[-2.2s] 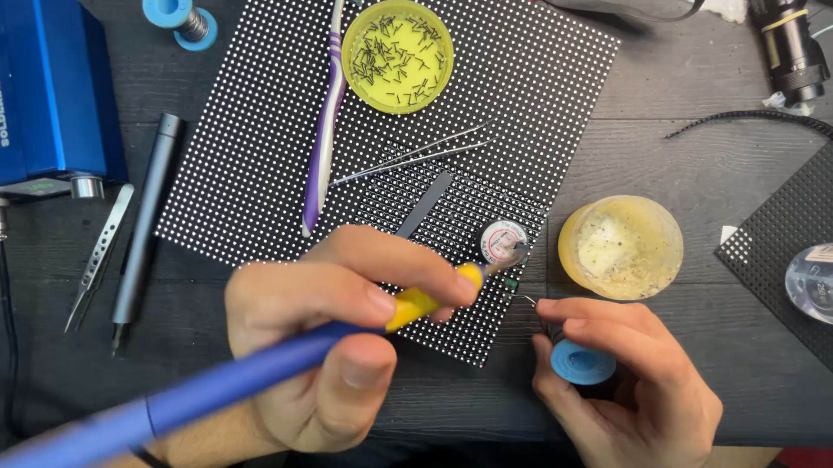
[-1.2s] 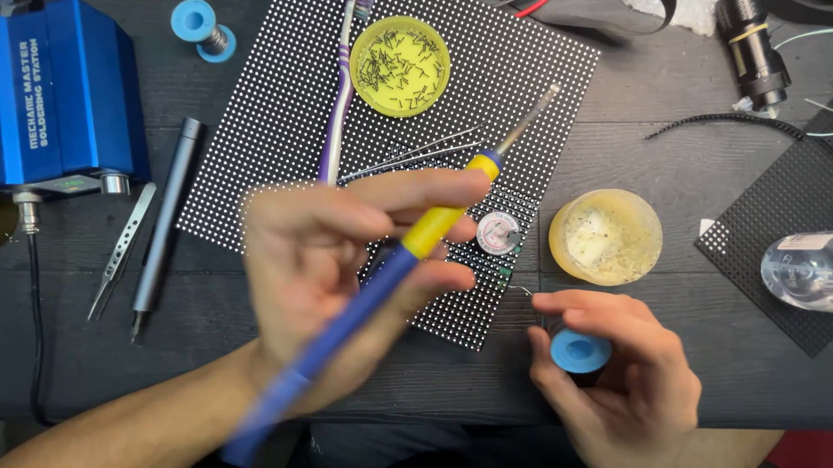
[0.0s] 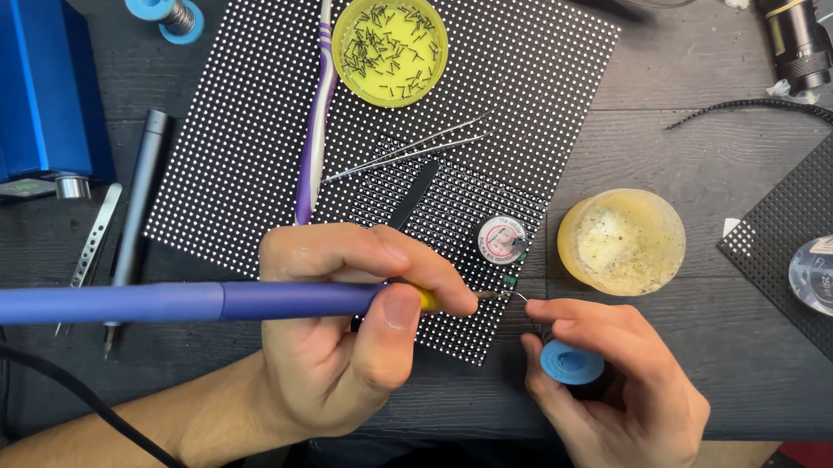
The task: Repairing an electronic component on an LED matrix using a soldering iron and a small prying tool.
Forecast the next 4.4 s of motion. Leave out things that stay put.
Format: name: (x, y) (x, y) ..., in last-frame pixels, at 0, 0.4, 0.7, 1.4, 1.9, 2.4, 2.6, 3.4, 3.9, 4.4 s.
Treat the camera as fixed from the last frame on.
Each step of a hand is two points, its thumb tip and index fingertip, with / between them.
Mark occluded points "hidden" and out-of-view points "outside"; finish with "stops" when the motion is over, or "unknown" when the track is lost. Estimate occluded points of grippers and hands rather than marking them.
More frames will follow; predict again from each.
blue and yellow soldering iron: (409, 298) (412, 297) (413, 296) (418, 296) (422, 297) stops

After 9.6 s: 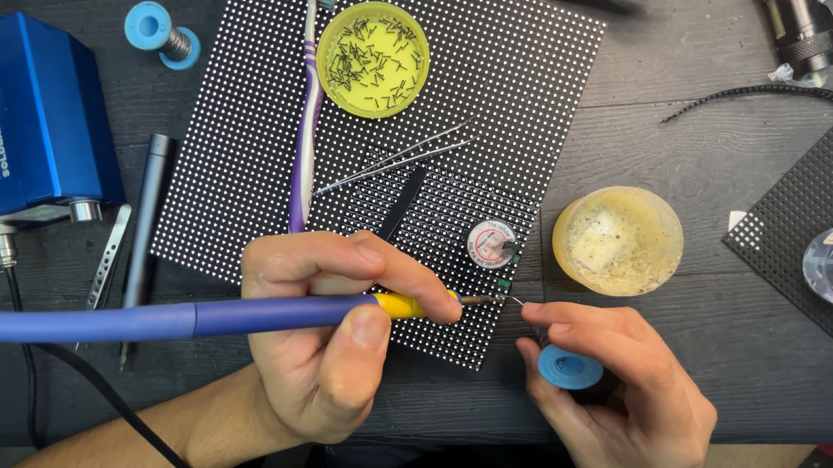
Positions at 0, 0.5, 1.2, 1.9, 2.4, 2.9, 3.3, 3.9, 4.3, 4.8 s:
blue and yellow soldering iron: (389, 307) (386, 306) (384, 306) (387, 310) (389, 311) outside hidden outside outside outside
blue spool of solder wire: (570, 367) (573, 366) (569, 365) (567, 363) (566, 361) (586, 319) (609, 276) (637, 313) stops
right hand: (514, 345)/(559, 334) (517, 345)/(562, 334) (516, 345)/(556, 334) (514, 343)/(554, 332) (518, 345)/(553, 335) (541, 376)/(583, 348) (588, 432)/(616, 402) outside outside outside

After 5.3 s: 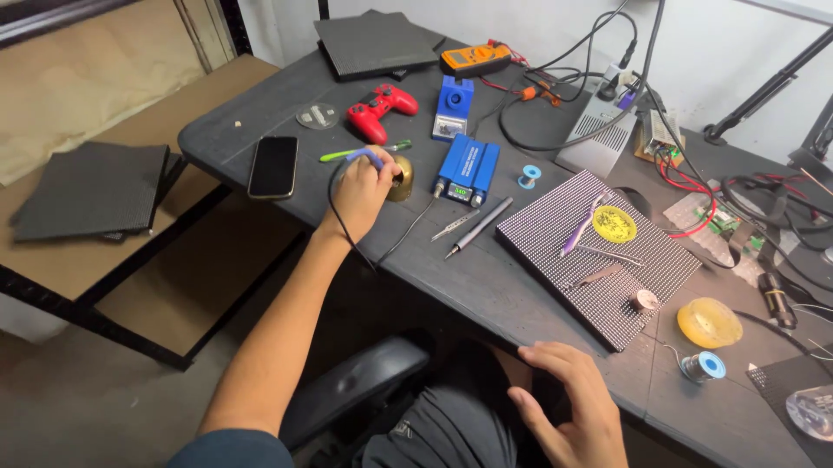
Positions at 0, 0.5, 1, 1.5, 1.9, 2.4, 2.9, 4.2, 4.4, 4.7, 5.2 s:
blue and yellow soldering iron: (383, 166) (433, 194) (726, 430) (779, 415) (759, 401) (739, 383) (709, 364) (655, 400) (654, 402) (654, 408) (650, 420)
black tweezers: (594, 276) (594, 276) (594, 276) (594, 276) (594, 276) (645, 290) (617, 308) (604, 313) stops
left hand: (389, 166)/(391, 169) (418, 192)/(420, 190) (721, 456)/(749, 450) (630, 295)/(630, 278) (624, 274)/(629, 264) (698, 280)/(699, 286) (666, 283)/(674, 283) (663, 290)/(672, 287) stops
right hand: (515, 392)/(526, 357) (556, 402)/(568, 376) (699, 441)/(715, 417) (775, 421)/(766, 390) (746, 393)/(746, 377) (740, 378)/(717, 369) (713, 368)/(692, 368) (658, 419)/(639, 398) (658, 421)/(640, 398) (660, 427)/(638, 404) (654, 437)/(632, 416)

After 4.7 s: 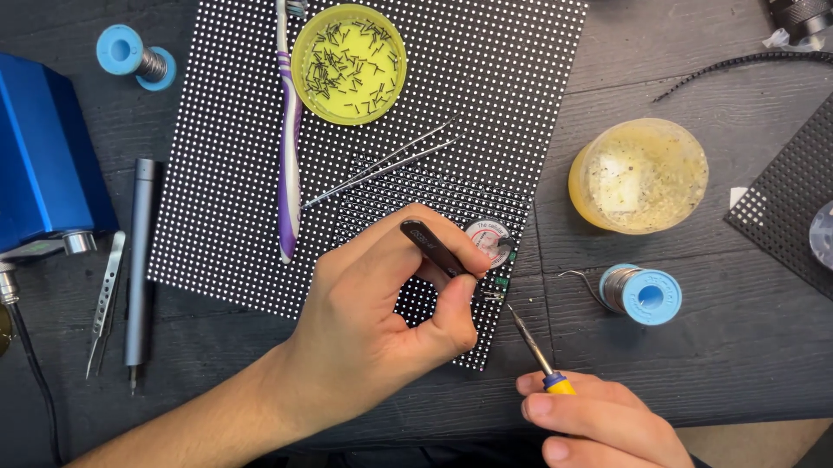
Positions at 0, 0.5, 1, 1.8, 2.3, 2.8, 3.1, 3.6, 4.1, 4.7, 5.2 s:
blue and yellow soldering iron: (564, 391) (567, 392) (566, 392) (563, 396) (555, 396) (559, 391) (556, 386) (552, 384) stops
black tweezers: (436, 250) (438, 255) (439, 258) (440, 249) (442, 251) (445, 251) (447, 253) (454, 250) (460, 250) stops
right hand: (575, 449)/(539, 392) (574, 444)/(541, 393) (574, 447)/(543, 394) (575, 453)/(550, 399) outside/(546, 440) (564, 459)/(553, 426) (568, 465)/(550, 422) (571, 465)/(555, 418) outside/(551, 409) stops

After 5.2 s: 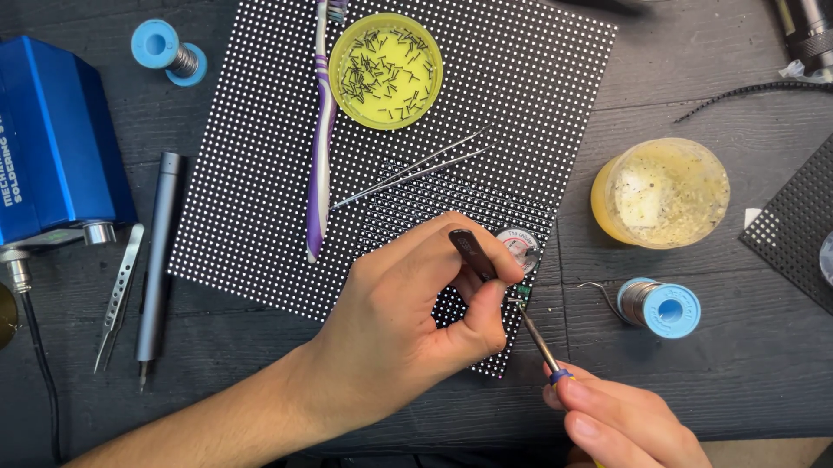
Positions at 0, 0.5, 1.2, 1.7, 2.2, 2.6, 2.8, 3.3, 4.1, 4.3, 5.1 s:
blue and yellow soldering iron: (570, 387) (568, 385) (566, 386) (576, 391) (573, 393) (577, 397) (578, 398) (578, 400) outside outside outside
blue spool of solder wire: (659, 308) (659, 308) (659, 308) (659, 308) (659, 308) (659, 308) (659, 308) (659, 308) (659, 308) (659, 308) (730, 383)
black tweezers: (475, 257) (475, 257) (475, 256) (474, 256) (476, 257) (480, 257) (481, 258) (481, 260) (416, 234) (467, 303) (467, 303)
left hand: (493, 278)/(510, 275) (490, 279)/(509, 275) (493, 279)/(512, 275) (490, 279)/(509, 275) (496, 282)/(514, 273) (501, 280)/(515, 272) (497, 280)/(516, 271) (502, 284)/(515, 275) (427, 241)/(406, 192) (475, 268)/(447, 234) outside
right hand: outside/(573, 413) (581, 467)/(571, 413) outside/(567, 415) outside/(581, 427) (591, 467)/(578, 429) outside/(581, 433) outside/(580, 437) outside/(581, 439) outside outside (671, 378)/(710, 334)

